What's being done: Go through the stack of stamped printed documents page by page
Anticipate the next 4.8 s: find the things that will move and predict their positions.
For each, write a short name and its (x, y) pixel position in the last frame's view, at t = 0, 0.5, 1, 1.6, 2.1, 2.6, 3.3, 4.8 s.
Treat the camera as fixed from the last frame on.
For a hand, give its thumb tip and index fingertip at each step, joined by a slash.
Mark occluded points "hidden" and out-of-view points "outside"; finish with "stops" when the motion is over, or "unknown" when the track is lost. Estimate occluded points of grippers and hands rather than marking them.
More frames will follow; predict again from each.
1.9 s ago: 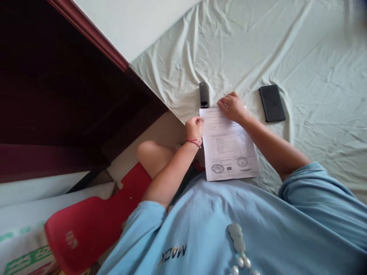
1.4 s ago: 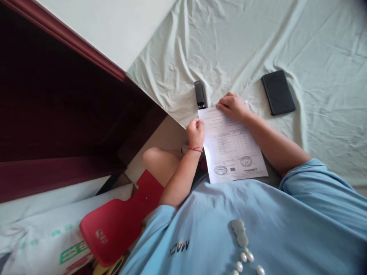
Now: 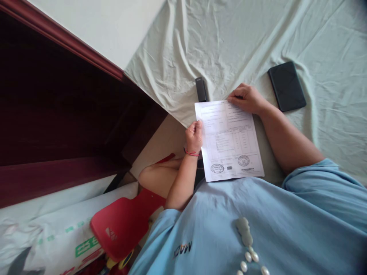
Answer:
stack of stamped printed documents: (228, 140) (237, 136) (242, 135) (242, 135) (241, 136) (241, 134) (237, 146) (231, 144)
left hand: (200, 121)/(200, 132) (213, 114)/(209, 128) (221, 134)/(210, 146) (218, 152)/(223, 160) (218, 167)/(217, 185) (217, 153)/(215, 156) (217, 141)/(219, 152) (202, 138)/(210, 144)
right hand: (227, 101)/(227, 102) (220, 92)/(222, 98) (225, 89)/(237, 97) (225, 89)/(239, 99) (222, 95)/(234, 102) (225, 91)/(238, 99) (224, 96)/(234, 104) (239, 105)/(242, 111)

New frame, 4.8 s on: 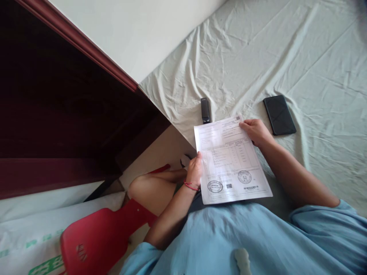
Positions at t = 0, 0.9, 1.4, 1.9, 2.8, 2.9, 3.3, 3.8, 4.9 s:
stack of stamped printed documents: (228, 160) (228, 153) (228, 153) (229, 153) (229, 152) (229, 152) (230, 153) (224, 158) (230, 150)
left hand: (201, 151)/(208, 158) (203, 145)/(207, 152) (204, 145)/(211, 152) (206, 144)/(212, 152) (206, 143)/(211, 151) (206, 143)/(211, 151) (209, 146)/(213, 153) (203, 156)/(209, 159) (208, 161)/(209, 168)
right hand: (238, 125)/(240, 131) (237, 121)/(239, 126) (236, 110)/(230, 101) (222, 122)/(201, 114) (220, 126)/(201, 116) (220, 126)/(201, 116) (220, 121)/(204, 112) unknown

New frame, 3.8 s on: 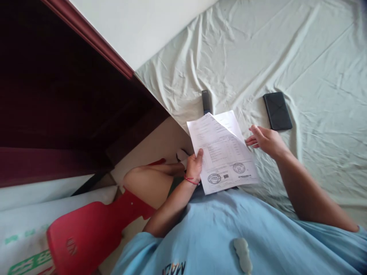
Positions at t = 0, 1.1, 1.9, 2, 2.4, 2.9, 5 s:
stack of stamped printed documents: (222, 151) (229, 144) (230, 142) (230, 143) (230, 142) (231, 139) (234, 146)
left hand: (202, 149)/(207, 153) (207, 154)/(207, 161) (208, 152)/(208, 157) (208, 152)/(208, 157) (208, 154)/(208, 158) (206, 149)/(204, 159) (204, 119)/(208, 129)

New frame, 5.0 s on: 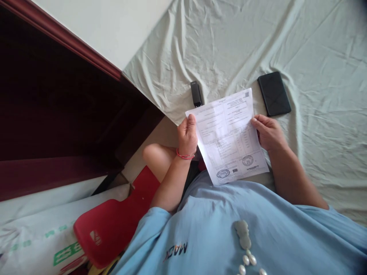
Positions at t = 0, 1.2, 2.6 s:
stack of stamped printed documents: (228, 137) (230, 144) (229, 148)
right hand: (249, 119)/(250, 125) (204, 113)/(191, 109) (212, 107)/(213, 113)

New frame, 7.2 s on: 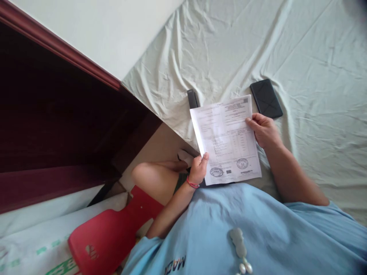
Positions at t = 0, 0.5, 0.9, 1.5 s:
left hand: (208, 152)/(212, 159) (207, 151)/(214, 154) (205, 152)/(212, 151) (211, 155)/(205, 166)
right hand: (244, 118)/(245, 121) (247, 136)/(251, 137) (246, 136)/(249, 141) (248, 137)/(252, 138)

